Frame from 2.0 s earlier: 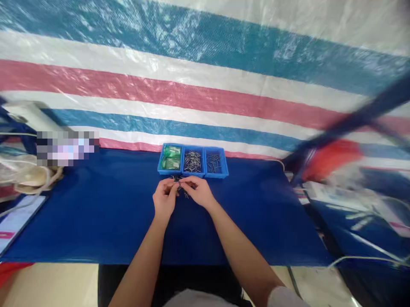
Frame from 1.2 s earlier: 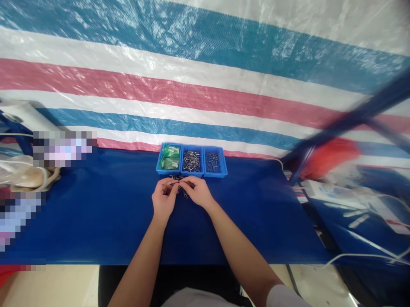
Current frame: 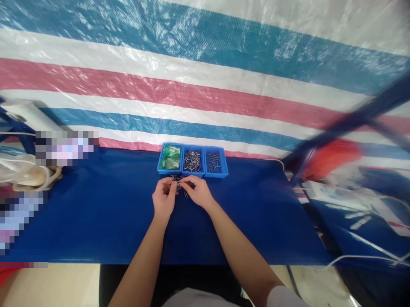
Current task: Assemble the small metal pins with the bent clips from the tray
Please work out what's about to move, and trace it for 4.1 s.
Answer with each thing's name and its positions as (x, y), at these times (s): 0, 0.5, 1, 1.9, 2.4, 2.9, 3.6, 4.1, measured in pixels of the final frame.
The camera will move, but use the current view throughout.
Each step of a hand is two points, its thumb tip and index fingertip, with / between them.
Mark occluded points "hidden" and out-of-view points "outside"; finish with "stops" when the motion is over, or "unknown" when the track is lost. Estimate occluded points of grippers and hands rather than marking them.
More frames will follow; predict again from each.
right hand: (181, 184)/(179, 183) (181, 183)/(179, 184) (180, 186)/(177, 184) (182, 183)/(179, 183) (180, 187)/(177, 187) (181, 183)/(181, 183) (181, 183)/(181, 185) (181, 184)/(182, 192)

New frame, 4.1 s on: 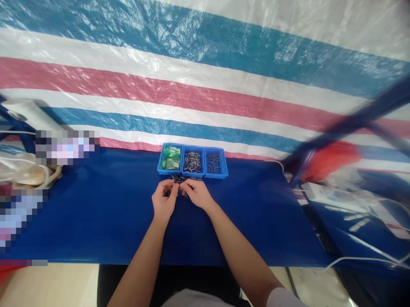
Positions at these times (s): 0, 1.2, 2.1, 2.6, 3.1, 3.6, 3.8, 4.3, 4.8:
left hand: (178, 186)/(173, 182) (181, 188)/(179, 183) (175, 185)/(177, 187) (174, 184)/(178, 188) (176, 185)/(178, 186) (176, 185)/(179, 191) (176, 185)/(179, 190) (179, 186)/(178, 184) (174, 184)/(177, 195)
right hand: (181, 184)/(182, 193) (184, 181)/(184, 187) (184, 182)/(182, 182) (184, 183)/(182, 184) (185, 179)/(187, 191) stops

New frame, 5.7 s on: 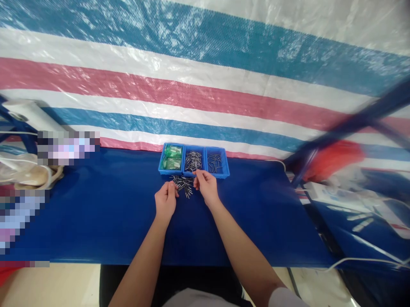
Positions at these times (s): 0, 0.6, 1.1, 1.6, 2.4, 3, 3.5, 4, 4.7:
right hand: (196, 170)/(192, 175) (194, 173)/(190, 178) (186, 189)/(182, 186) (187, 188)/(182, 186) (187, 186)/(183, 184) (180, 208)/(162, 203) unknown

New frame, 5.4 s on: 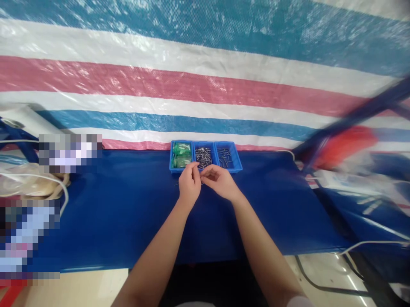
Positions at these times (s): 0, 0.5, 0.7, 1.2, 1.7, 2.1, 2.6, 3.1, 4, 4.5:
left hand: (196, 168)/(199, 163) (195, 172)/(196, 167) (191, 172)/(191, 167) (190, 171)/(189, 166) (193, 169)/(190, 166) (189, 167)/(187, 164) (196, 172)/(197, 174) (196, 173)/(196, 169) stops

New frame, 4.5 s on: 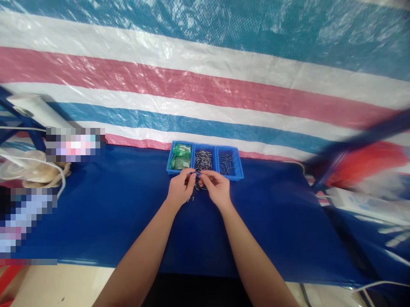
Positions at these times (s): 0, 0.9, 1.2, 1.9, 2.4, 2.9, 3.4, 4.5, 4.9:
left hand: (194, 176)/(194, 170) (195, 176)/(195, 172) (193, 174)/(194, 176) (200, 181)/(201, 177) (195, 177)/(197, 175) (192, 176)/(194, 176) (194, 176)/(193, 184) (194, 174)/(194, 170) (194, 175)/(195, 174)

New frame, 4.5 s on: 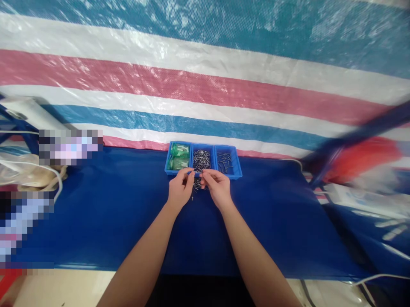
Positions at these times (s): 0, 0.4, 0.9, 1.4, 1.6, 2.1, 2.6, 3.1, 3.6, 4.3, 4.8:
bent metal clip: (201, 171) (202, 172) (201, 173) (200, 174) (200, 174) (233, 163) hidden hidden hidden hidden hidden
left hand: (193, 175)/(193, 170) (193, 175)/(193, 175) (191, 174)/(192, 174) (193, 174)/(193, 175) (190, 173)/(191, 181) (188, 174)/(190, 181) (188, 174)/(191, 181) (192, 178)/(188, 191) (192, 179)/(189, 191) (189, 191)/(187, 199) (191, 198)/(194, 192)
right hand: (203, 174)/(203, 171) (204, 174)/(203, 171) (204, 174)/(202, 172) (204, 174)/(202, 172) (203, 174)/(201, 173) (236, 172)/(238, 168) (206, 175)/(204, 171) (192, 189)/(187, 186) (193, 187)/(187, 185) (192, 188)/(188, 187) (197, 190)/(190, 188)

